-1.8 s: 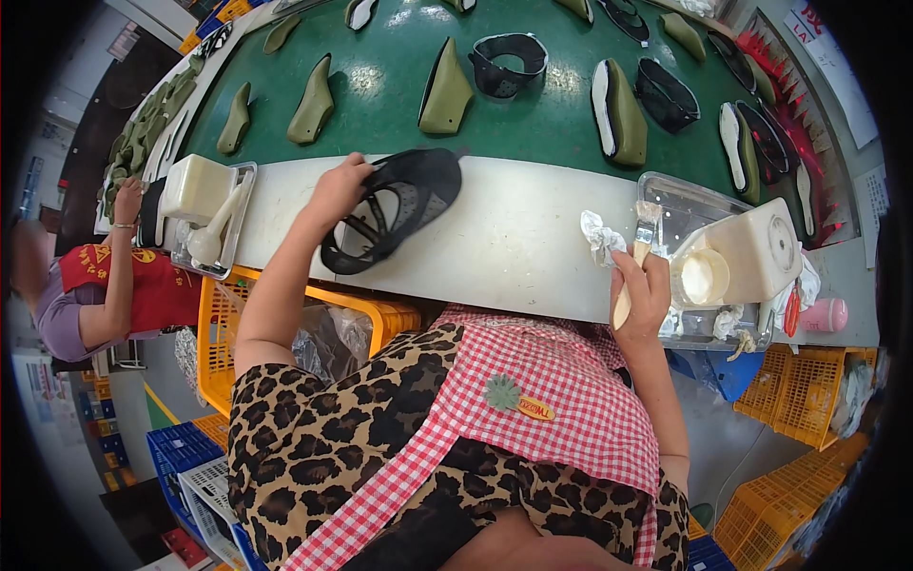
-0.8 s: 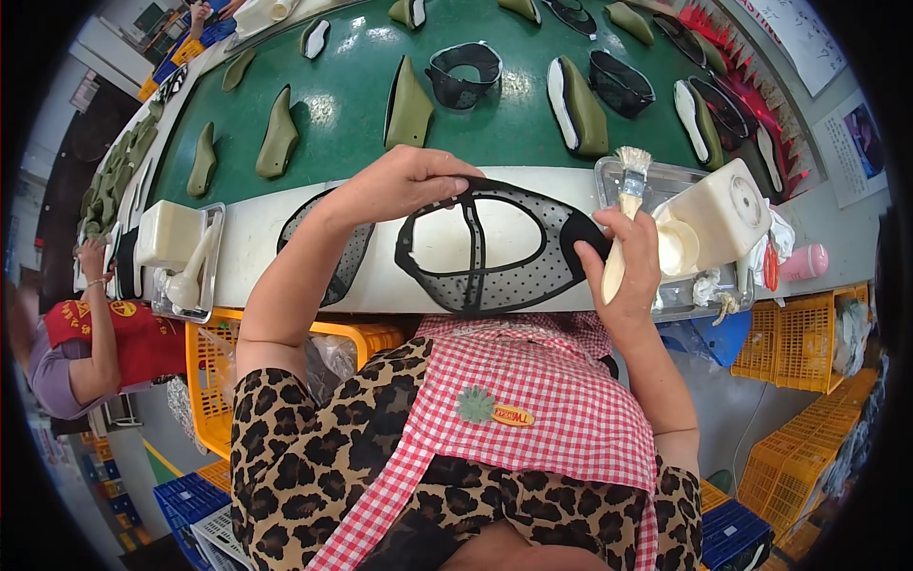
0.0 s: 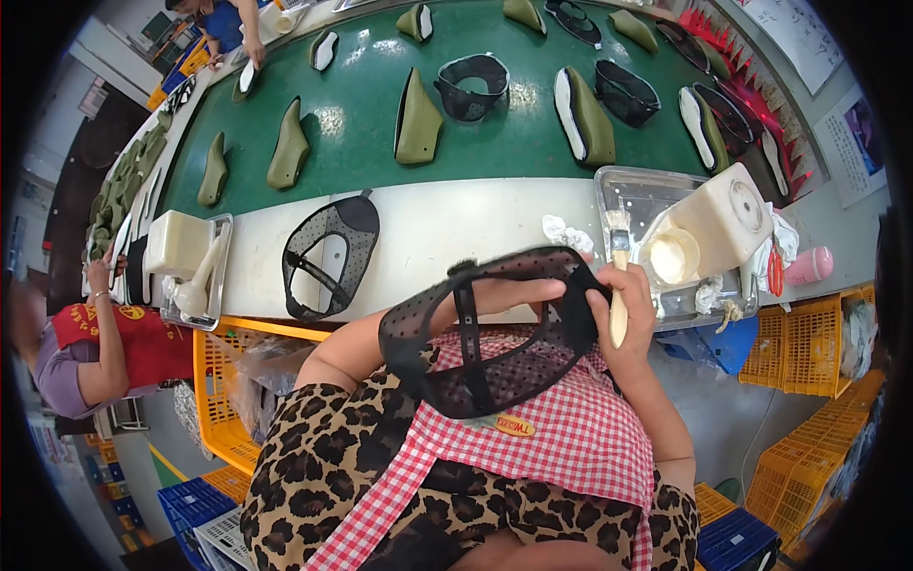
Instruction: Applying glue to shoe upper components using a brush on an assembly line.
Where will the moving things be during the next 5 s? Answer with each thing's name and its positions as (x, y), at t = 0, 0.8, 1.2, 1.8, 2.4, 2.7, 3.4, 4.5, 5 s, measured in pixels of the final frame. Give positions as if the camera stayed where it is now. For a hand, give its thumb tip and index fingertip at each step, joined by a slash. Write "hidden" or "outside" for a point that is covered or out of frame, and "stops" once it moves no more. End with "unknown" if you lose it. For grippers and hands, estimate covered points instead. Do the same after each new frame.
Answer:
wooden-handled glue brush: (621, 274) (693, 284) (682, 292) (662, 303) (656, 303) (657, 326) (688, 322) (639, 319) (635, 317)
black dotted mesh shoe upper: (489, 328) (513, 310) (538, 275) (543, 276) (523, 301) (530, 285) (548, 279) (569, 245) (593, 237)
left hand: (556, 303)/(579, 268) (581, 296)/(574, 310) (587, 293)/(587, 308) (591, 294)/(584, 302) (592, 274)/(586, 277) (602, 258)/(602, 262) (616, 247)/(616, 253) (603, 186)/(611, 184) (599, 164)/(610, 153)
right hand: (592, 292)/(601, 276) (681, 275)/(686, 265) (670, 287)/(671, 280) (651, 302)/(655, 293) (648, 301)/(651, 291) (647, 320)/(653, 311) (681, 313)/(682, 305) (630, 315)/(636, 306) (619, 301)/(624, 294)

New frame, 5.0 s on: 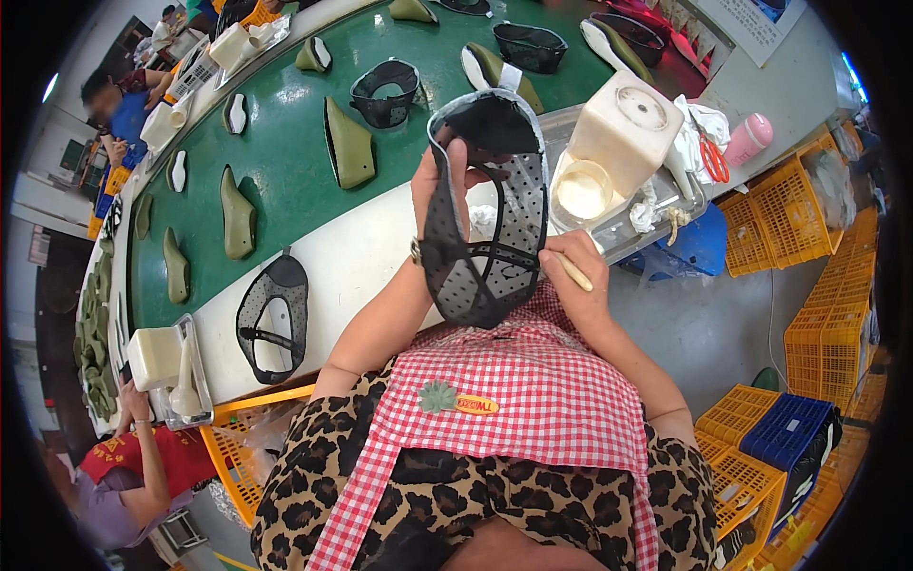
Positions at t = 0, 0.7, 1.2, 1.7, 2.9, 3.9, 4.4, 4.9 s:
wooden-handled glue brush: (565, 264) (573, 257) (573, 212) (566, 239) (542, 274) (511, 286) (518, 296) (536, 234)
black dotted mesh shoe upper: (485, 207) (470, 216) (483, 211) (468, 201) (470, 223) (456, 254) (446, 260) (439, 269)
left hand: (455, 138)/(469, 121) (438, 184)/(497, 206) (446, 179)/(498, 200) (422, 170)/(483, 193) (439, 235)/(476, 214) (409, 264)/(462, 206) (417, 258)/(444, 207) (406, 270)/(449, 238)
right hand: (542, 255)/(545, 246) (563, 254)/(566, 242) (559, 219)/(557, 198) (550, 240)/(548, 221) (528, 276)/(526, 261) (500, 289)/(493, 279) (503, 300)/(491, 294) (526, 233)/(519, 228)

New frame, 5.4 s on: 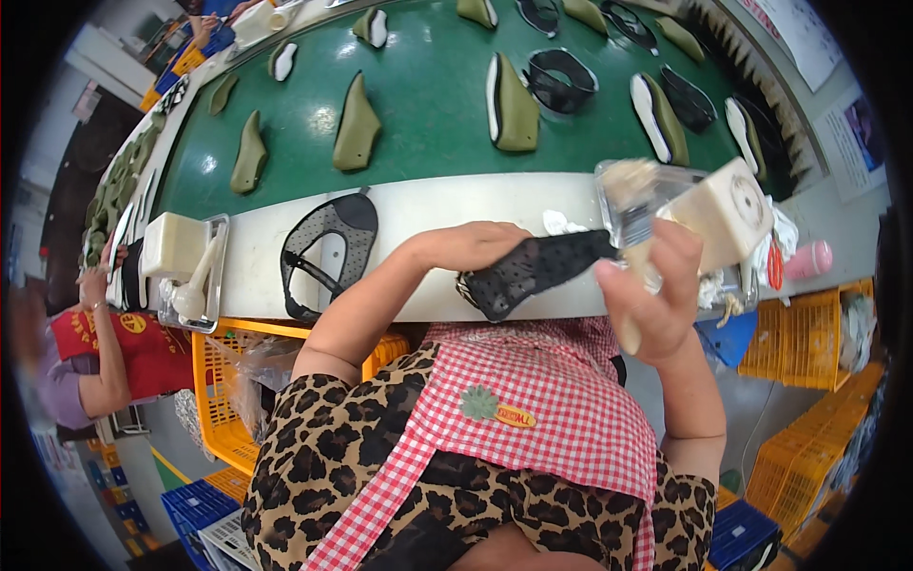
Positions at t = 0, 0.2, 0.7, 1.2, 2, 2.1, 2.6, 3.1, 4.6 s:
wooden-handled glue brush: (633, 250) (584, 242) (622, 191) (630, 252) (613, 243) (628, 231) (659, 286) (656, 286) (661, 275)
black dotted mesh shoe upper: (535, 271) (528, 269) (552, 241) (444, 86) stops
black dotted mesh shoe upper: (328, 254) (328, 254) (328, 254) (328, 254) (400, 236) (440, 234) (526, 339) (529, 309) (547, 291)
left hand: (522, 243)/(537, 248) (524, 239)/(544, 239) (484, 258)/(489, 257) (369, 109)/(374, 114) (350, 236)/(365, 223) (387, 226)/(405, 213) (500, 261)/(530, 236) (572, 289)/(582, 276) (587, 294)/(589, 294)
right hand: (618, 274)/(613, 254) (579, 275)/(553, 260) (609, 225)/(593, 198) (615, 266)/(612, 246) (593, 255)/(597, 231) (596, 249)/(609, 220) (623, 298)/(641, 277) (641, 283)/(647, 263) (649, 276)/(654, 260)

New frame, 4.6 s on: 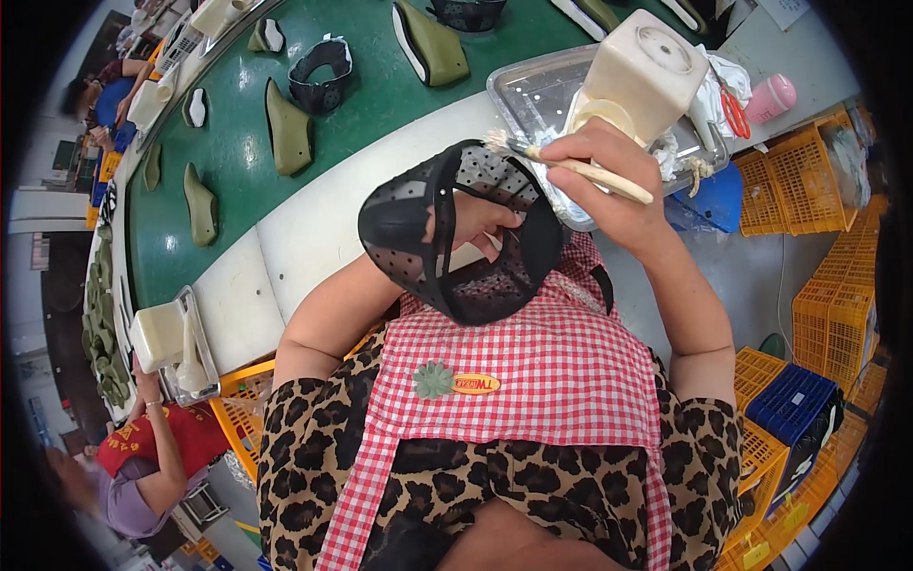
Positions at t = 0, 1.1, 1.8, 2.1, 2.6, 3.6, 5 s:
wooden-handled glue brush: (571, 167) (611, 218) (638, 199) (611, 189) (562, 229) (545, 159) (528, 214)
black dotted mesh shoe upper: (459, 233) (451, 221) (488, 184) (477, 192) (447, 168) (412, 165) (342, 171)
left hand: (517, 217)/(523, 214) (495, 163)/(510, 155) (521, 145)/(530, 142) (510, 136)/(524, 125) (454, 97)/(464, 75) (398, 129)/(469, 130) (345, 151)/(422, 126)
right hand: (556, 174)/(554, 153) (598, 214)/(601, 202) (625, 193)/(629, 182) (599, 189)/(603, 179) (555, 232)/(554, 218) (524, 173)/(528, 141) (518, 215)/(512, 201)

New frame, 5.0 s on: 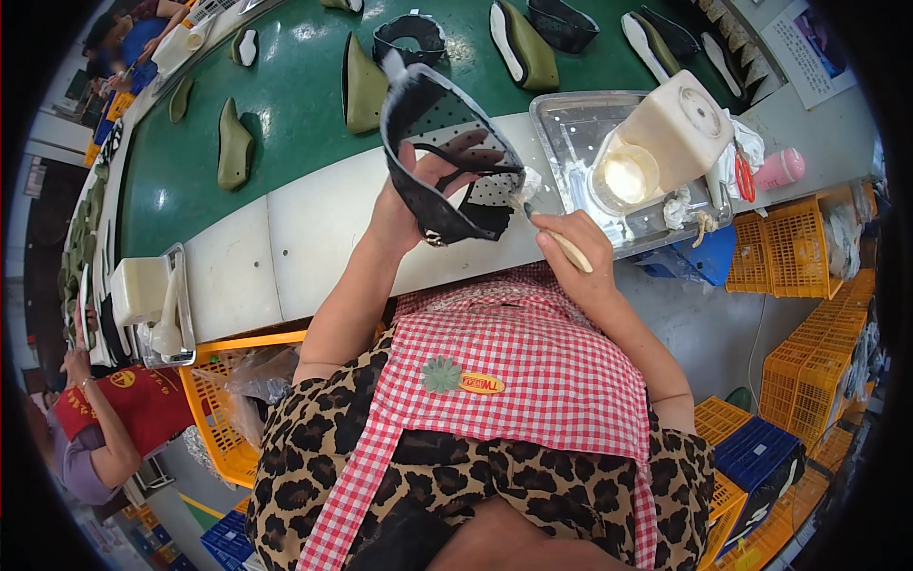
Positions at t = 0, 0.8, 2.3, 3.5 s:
wooden-handled glue brush: (553, 236) (559, 241) (530, 207) (468, 151)
black dotted mesh shoe upper: (451, 154) (471, 229) (444, 230) (451, 223)
left hand: (399, 138)/(473, 132) (468, 220)/(498, 177) (428, 226)/(451, 182) (427, 191)/(447, 185)
right hand: (543, 235)/(541, 221) (543, 240)/(532, 230) (521, 208)/(512, 199) (484, 203)/(439, 177)

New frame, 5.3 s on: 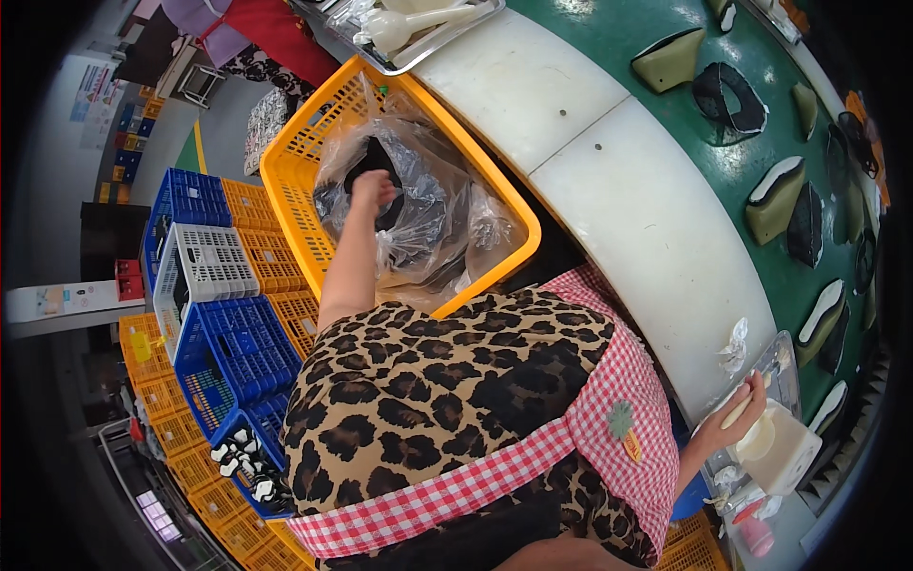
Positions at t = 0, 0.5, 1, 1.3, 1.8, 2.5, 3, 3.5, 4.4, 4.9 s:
wooden-handled glue brush: (747, 397) (748, 383) (741, 415) (744, 415) (747, 411) (752, 317) (729, 281) (789, 440) (807, 456) (819, 471)
stack of black mesh shoe uppers: (372, 171) (340, 215) (335, 204) (352, 204) (363, 163) (661, 251) (645, 225) (637, 178) stops
black dotted mesh shoe upper: hidden hidden hidden hidden hidden hidden hidden (777, 407) (770, 427) (747, 446)
left hand: (375, 178)/(379, 179) (398, 222)/(391, 202) (396, 198)/(390, 190) (377, 205)/(383, 196) (398, 231)/(426, 225) (632, 256)/(638, 256) (608, 208)/(617, 204) (511, 53)/(532, 39) (730, 390)/(748, 421) (741, 367)/(810, 343)
right hand: (749, 380)/(758, 366) (741, 381)/(752, 368) (731, 413)/(750, 408) (735, 410)/(752, 406) (735, 403)/(751, 396) (733, 316)/(755, 309) (715, 293)/(722, 284) (765, 429)/(788, 427) (789, 450)/(811, 443) (805, 460)/(820, 455)

